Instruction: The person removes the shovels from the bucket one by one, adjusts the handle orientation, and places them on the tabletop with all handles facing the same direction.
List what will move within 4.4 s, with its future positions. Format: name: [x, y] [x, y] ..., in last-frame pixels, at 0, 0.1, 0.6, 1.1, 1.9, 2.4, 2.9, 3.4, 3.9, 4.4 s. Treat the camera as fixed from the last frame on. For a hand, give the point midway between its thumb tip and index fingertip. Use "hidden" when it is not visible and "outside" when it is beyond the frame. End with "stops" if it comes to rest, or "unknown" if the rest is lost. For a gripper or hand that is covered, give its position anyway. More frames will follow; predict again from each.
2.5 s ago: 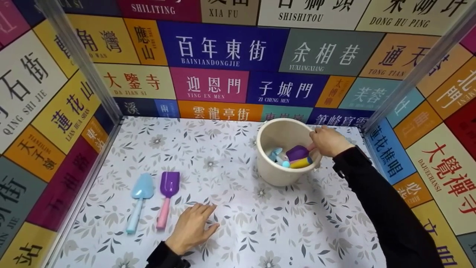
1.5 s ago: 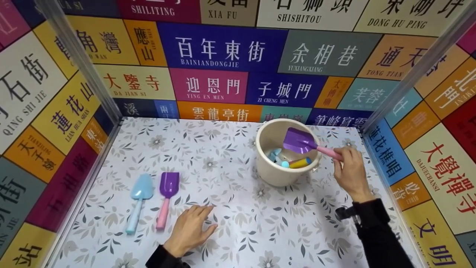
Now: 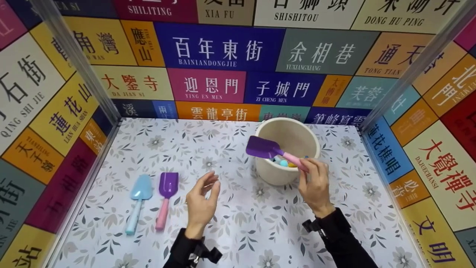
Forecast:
purple shovel with pink handle: [278, 151] [272, 153] [243, 168] [232, 174] [226, 172] [222, 171] [209, 176] [203, 181] [195, 184] [194, 189]
left hand: [222, 175] [227, 175] [249, 176] [248, 169] [245, 167] [240, 171] [219, 184] [209, 188] [202, 189] [201, 194]
right hand: [305, 160] [299, 161] [272, 172] [261, 176] [254, 178] [272, 185] [302, 192] [315, 197] stops

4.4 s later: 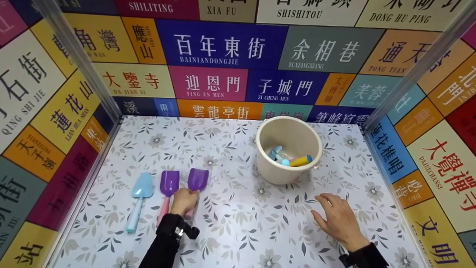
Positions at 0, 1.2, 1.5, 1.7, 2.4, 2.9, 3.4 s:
right hand: [318, 200] [320, 201] [320, 201] [319, 201] [321, 199] [327, 177] [312, 150]

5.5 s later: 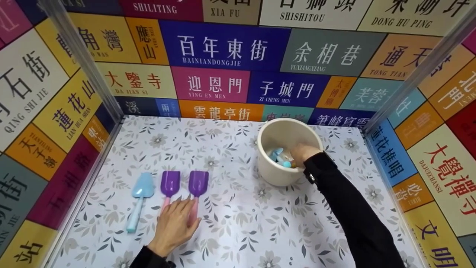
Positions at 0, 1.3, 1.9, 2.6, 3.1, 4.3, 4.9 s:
green shovel with yellow handle: [294, 163] [314, 155] [322, 161] [320, 168] [315, 169] [251, 188] [247, 186]
left hand: [202, 205] [203, 207] [201, 206] [202, 206] [205, 197] [242, 176] [238, 172]
right hand: [298, 159] [336, 150] [346, 163] [338, 174] [333, 175] [274, 186] [277, 186]

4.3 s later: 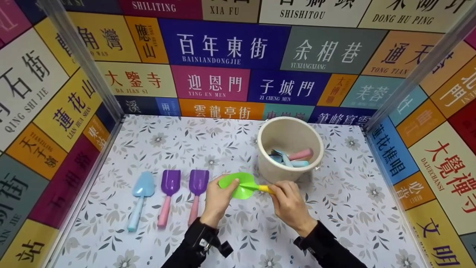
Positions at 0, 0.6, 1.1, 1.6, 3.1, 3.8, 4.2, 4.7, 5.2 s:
green shovel with yellow handle: [251, 187] [247, 185] [243, 186] [243, 189] [251, 163] [237, 173] [236, 174] [236, 171] [231, 174]
left hand: [243, 175] [238, 171] [236, 170] [242, 174] [224, 163] [250, 171] [248, 171] [248, 171] [241, 177]
right hand: [274, 184] [277, 185] [276, 195] [267, 203] [271, 177] [259, 183] [257, 184] [263, 185] [288, 192]

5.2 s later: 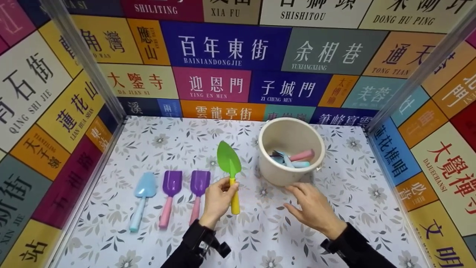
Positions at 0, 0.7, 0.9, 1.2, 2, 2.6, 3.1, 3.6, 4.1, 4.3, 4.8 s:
green shovel with yellow handle: [232, 175] [225, 182] [226, 189] [225, 195] [225, 198] [225, 200] stops
left hand: [242, 178] [234, 187] [235, 193] [234, 200] [234, 201] [233, 202] [230, 204] [230, 204] [228, 202] [224, 197] [214, 196]
right hand: [289, 192] [311, 203] [311, 203] [312, 204] stops

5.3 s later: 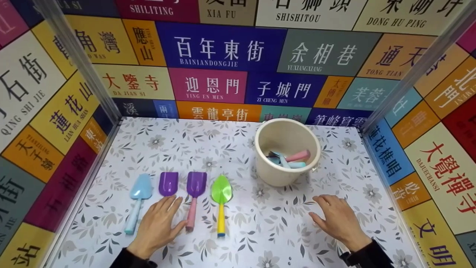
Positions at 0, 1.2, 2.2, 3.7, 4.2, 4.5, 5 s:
purple shovel with pink handle: [295, 156] [295, 156] [290, 159] [315, 143] [332, 163] [333, 167] [317, 170]
left hand: [190, 205] [178, 207] [182, 208] [179, 206] [182, 204] [183, 201] [197, 183]
right hand: [317, 203] [297, 144] [297, 155] [341, 144] [356, 172] [356, 178] [339, 180]

